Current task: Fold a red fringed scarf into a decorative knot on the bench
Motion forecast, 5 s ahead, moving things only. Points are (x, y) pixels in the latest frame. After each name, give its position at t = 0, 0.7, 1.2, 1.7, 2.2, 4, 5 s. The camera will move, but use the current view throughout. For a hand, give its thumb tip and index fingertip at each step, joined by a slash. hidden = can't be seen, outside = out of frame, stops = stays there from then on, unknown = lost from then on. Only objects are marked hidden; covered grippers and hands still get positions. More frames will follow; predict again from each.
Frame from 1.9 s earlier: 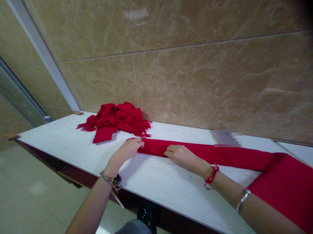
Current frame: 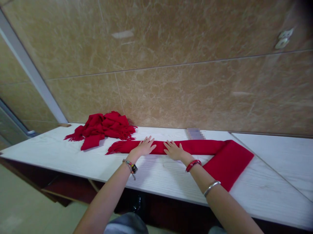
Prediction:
long folded red fringed scarf: (192, 147) (178, 147) (182, 146) (184, 145) (184, 145) (180, 149) (178, 148)
left hand: (155, 147)/(154, 140) (159, 149)/(157, 141) (171, 150)/(169, 142) (171, 149)/(168, 142) (229, 173)/(225, 170) (236, 158)/(227, 149) (205, 155)/(200, 145)

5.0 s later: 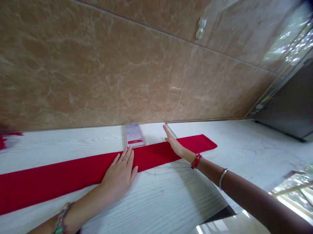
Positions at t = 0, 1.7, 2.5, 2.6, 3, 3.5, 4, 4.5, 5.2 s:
long folded red fringed scarf: (95, 169) (107, 166) (105, 163) (105, 163) (104, 163) (100, 170) (96, 170) (95, 171) (85, 174)
left hand: (137, 167)/(133, 152) (166, 156)/(170, 155) (158, 160)/(162, 161) (159, 164)/(161, 164) (157, 164)/(161, 164) (153, 171)/(162, 166) (149, 173)/(152, 170) (140, 170)/(145, 158) (122, 168)/(119, 153)

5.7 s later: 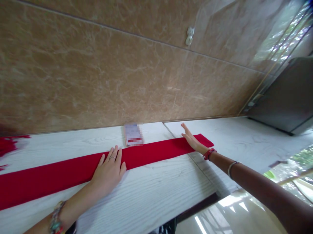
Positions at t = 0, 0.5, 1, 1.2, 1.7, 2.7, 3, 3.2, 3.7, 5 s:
long folded red fringed scarf: (93, 166) (96, 164) (107, 161) (109, 160) (110, 160) (112, 163) (88, 174) (88, 176) (88, 174) (91, 174)
left hand: (122, 164)/(121, 150) (126, 162)/(127, 149) (173, 152)/(175, 151) (171, 152)/(174, 152) (172, 155)/(174, 155) (99, 185)/(111, 168) (32, 212)/(52, 184) (79, 179)/(82, 163) outside (58, 191)/(71, 169)
right hand: (181, 134)/(182, 123) (197, 137)/(193, 131) (197, 147)/(190, 147) (200, 146)/(193, 148) (204, 148)/(200, 149) (184, 153)/(177, 148) (160, 152)/(154, 138) (98, 177)/(95, 160) (96, 185)/(93, 168) (90, 193)/(81, 182)

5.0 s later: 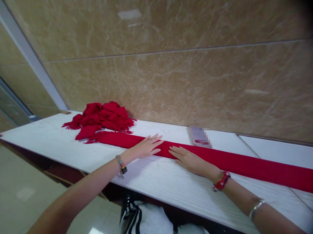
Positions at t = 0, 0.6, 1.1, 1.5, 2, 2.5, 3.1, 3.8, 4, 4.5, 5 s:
long folded red fringed scarf: (174, 150) (181, 151) (186, 148) (189, 148) (174, 148) (176, 147) (179, 146) (182, 148) (182, 147) (182, 148) (178, 148)
left hand: (158, 151)/(162, 142) (181, 153)/(184, 144) (241, 172)/(247, 164) (240, 166)/(241, 159) (202, 155)/(206, 149) (220, 167)/(223, 157) (219, 171)/(228, 167) (220, 179)/(229, 173) (220, 181)/(231, 173) (223, 177)/(230, 168) (220, 174)/(224, 163)
right hand: (174, 160)/(168, 152) (259, 153)/(258, 148) outside outside (221, 182)/(217, 172) unknown

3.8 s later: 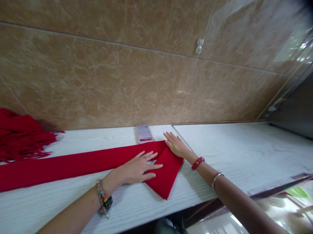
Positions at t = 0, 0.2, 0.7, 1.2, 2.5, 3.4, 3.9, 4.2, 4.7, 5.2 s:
long folded red fringed scarf: (120, 157) (119, 157) (120, 157) (117, 158) (104, 161) (107, 162) (108, 161) (105, 161) stops
left hand: (155, 176)/(163, 166) (155, 179)/(163, 166) (156, 174)/(163, 162) (155, 172)/(159, 158) (132, 180)/(135, 160) (123, 219)/(129, 176) (110, 191)/(114, 184) (107, 193)/(114, 190) (110, 202)/(116, 204) (109, 205)/(108, 208)
right hand: (166, 141)/(163, 134) (165, 144)/(162, 134) (173, 136)/(172, 132) (174, 138)/(172, 136) (163, 155)/(157, 149) (144, 185)/(136, 175) (130, 185)/(129, 185) (130, 182)/(132, 187) (131, 186)/(131, 193) (128, 196)/(123, 193)

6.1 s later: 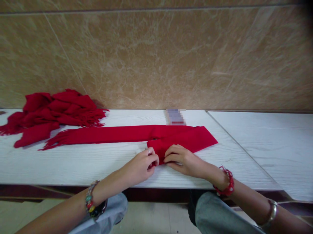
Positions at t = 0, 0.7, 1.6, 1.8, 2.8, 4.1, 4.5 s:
long folded red fringed scarf: (146, 133) (147, 133) (152, 134) (154, 130) (158, 124) (158, 126) (156, 127)
left hand: (153, 165)/(157, 168) (168, 178)/(167, 158) (140, 133)/(140, 128) (147, 126)/(144, 127) (185, 143)/(185, 142) (124, 129)/(126, 122) (97, 133)/(100, 127)
right hand: (168, 164)/(164, 164) (178, 157)/(173, 136) (198, 128)/(196, 127) (208, 122)/(205, 122) (190, 141)/(189, 129) (140, 134)/(137, 123) (134, 134)/(134, 126)

